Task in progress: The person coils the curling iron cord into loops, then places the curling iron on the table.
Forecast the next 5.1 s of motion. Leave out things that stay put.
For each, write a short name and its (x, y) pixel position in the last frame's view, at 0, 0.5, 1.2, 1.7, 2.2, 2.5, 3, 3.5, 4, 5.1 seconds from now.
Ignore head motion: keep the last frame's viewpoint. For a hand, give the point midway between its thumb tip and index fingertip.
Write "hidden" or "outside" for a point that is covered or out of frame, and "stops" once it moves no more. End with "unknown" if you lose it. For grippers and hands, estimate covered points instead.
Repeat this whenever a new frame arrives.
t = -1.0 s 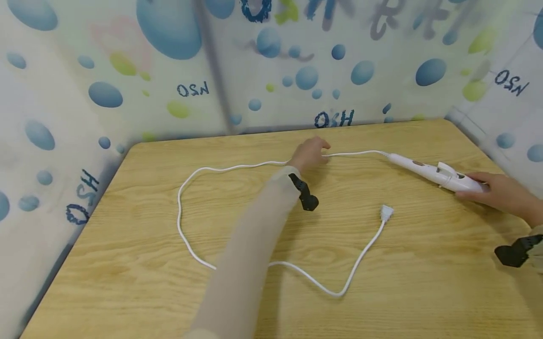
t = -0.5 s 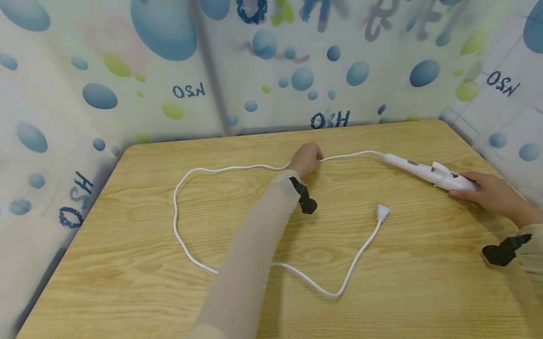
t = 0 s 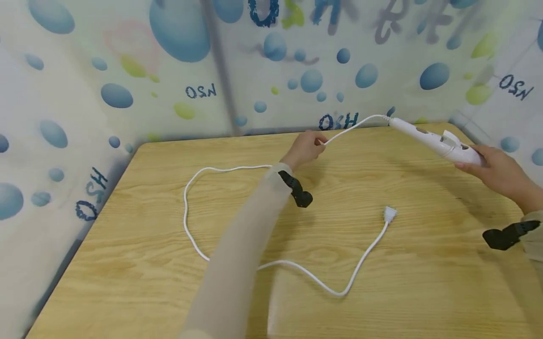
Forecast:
white curling iron with cord: (445, 146) (429, 103) (378, 151) (354, 193) (366, 152) (372, 138) (366, 149) (349, 201) (348, 192) (368, 141)
left hand: (323, 144) (336, 127) (336, 174) (328, 170) (318, 148) (309, 151) (297, 168) (289, 169) (299, 159) (291, 172)
right hand: (456, 157) (443, 117) (394, 157) (377, 186) (386, 161) (395, 148) (389, 159) (373, 198) (372, 191) (392, 155)

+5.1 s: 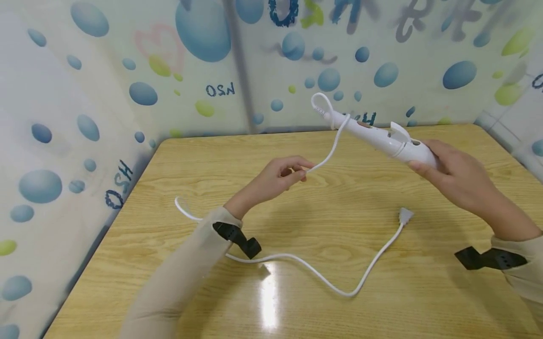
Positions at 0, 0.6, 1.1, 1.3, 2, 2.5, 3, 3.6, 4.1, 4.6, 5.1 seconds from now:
white curling iron with cord: (385, 140) (369, 174) (358, 202) (355, 207) (359, 190) (370, 159) (372, 153) (380, 153) (372, 166) (356, 199) (348, 217)
left hand: (306, 170) (299, 171) (296, 168) (298, 165) (312, 168) (317, 174) (316, 178) (306, 175) (291, 171) (291, 170) (294, 165)
right hand: (410, 155) (396, 180) (385, 203) (380, 206) (387, 191) (398, 169) (400, 164) (405, 162) (399, 175) (384, 201) (374, 212)

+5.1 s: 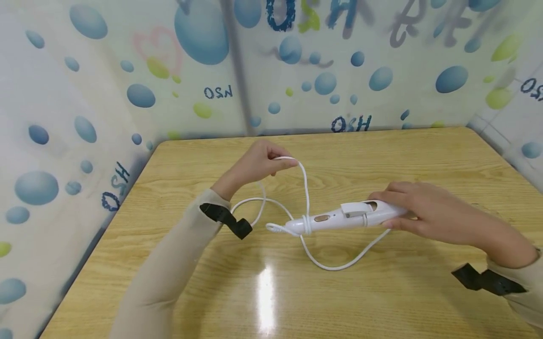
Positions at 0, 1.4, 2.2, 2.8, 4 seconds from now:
white curling iron with cord: (344, 218) (365, 155) (358, 171) (361, 185) (338, 216)
left hand: (292, 166) (311, 192) (298, 188) (284, 176) (296, 166)
right hand: (370, 213) (393, 167) (386, 180) (389, 191) (365, 212)

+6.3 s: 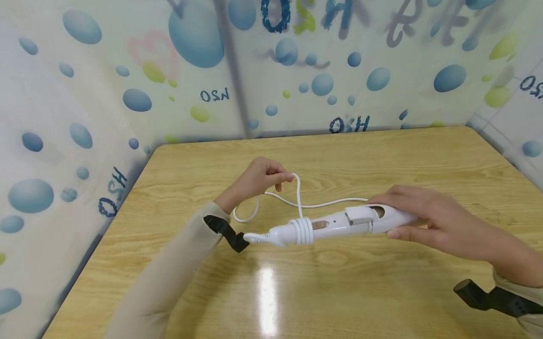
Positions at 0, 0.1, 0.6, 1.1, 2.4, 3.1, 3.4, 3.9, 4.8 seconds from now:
white curling iron with cord: (344, 223) (341, 232) (333, 236) (340, 197) (375, 134) (365, 167) (351, 193) (335, 244) (338, 223)
left hand: (287, 180) (286, 178) (288, 170) (289, 195) (305, 216) (290, 191) (284, 188) stops
right hand: (371, 217) (368, 223) (359, 229) (368, 200) (401, 152) (397, 180) (382, 198) (363, 236) (366, 221)

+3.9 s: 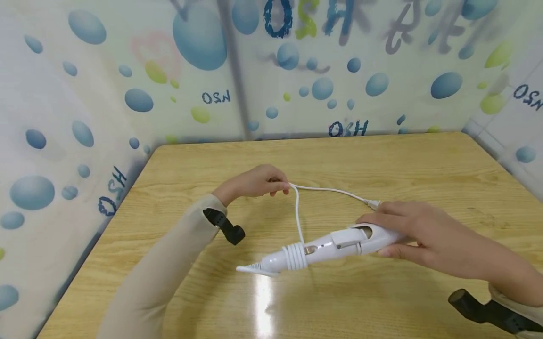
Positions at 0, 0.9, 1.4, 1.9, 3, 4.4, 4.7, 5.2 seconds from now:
white curling iron with cord: (334, 245) (338, 224) (331, 222) (344, 178) (364, 159) (356, 196) (342, 227) (336, 219)
left hand: (283, 189) (284, 184) (301, 187) (298, 209) (300, 198) (294, 177) (292, 169) (297, 176)
right hand: (362, 236) (365, 223) (358, 219) (373, 188) (390, 175) (386, 199) (370, 220) (364, 216)

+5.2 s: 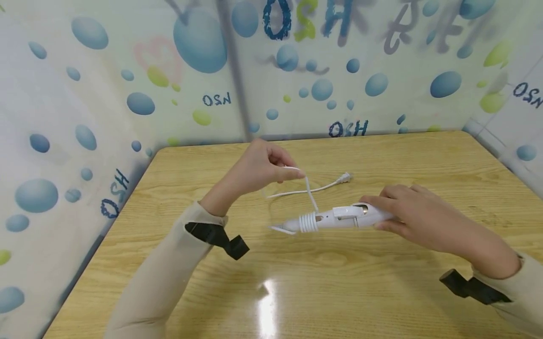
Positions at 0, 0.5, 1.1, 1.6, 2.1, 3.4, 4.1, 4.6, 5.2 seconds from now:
white curling iron with cord: (336, 218) (339, 195) (352, 160) (361, 156) (345, 195) (330, 220) (338, 175) (355, 158) (350, 172)
left hand: (297, 175) (302, 195) (308, 207) (300, 204) (287, 193) (286, 172) (308, 211) stops
right hand: (364, 215) (365, 198) (377, 172) (388, 170) (376, 201) (353, 219) (362, 184) (378, 171) (378, 181)

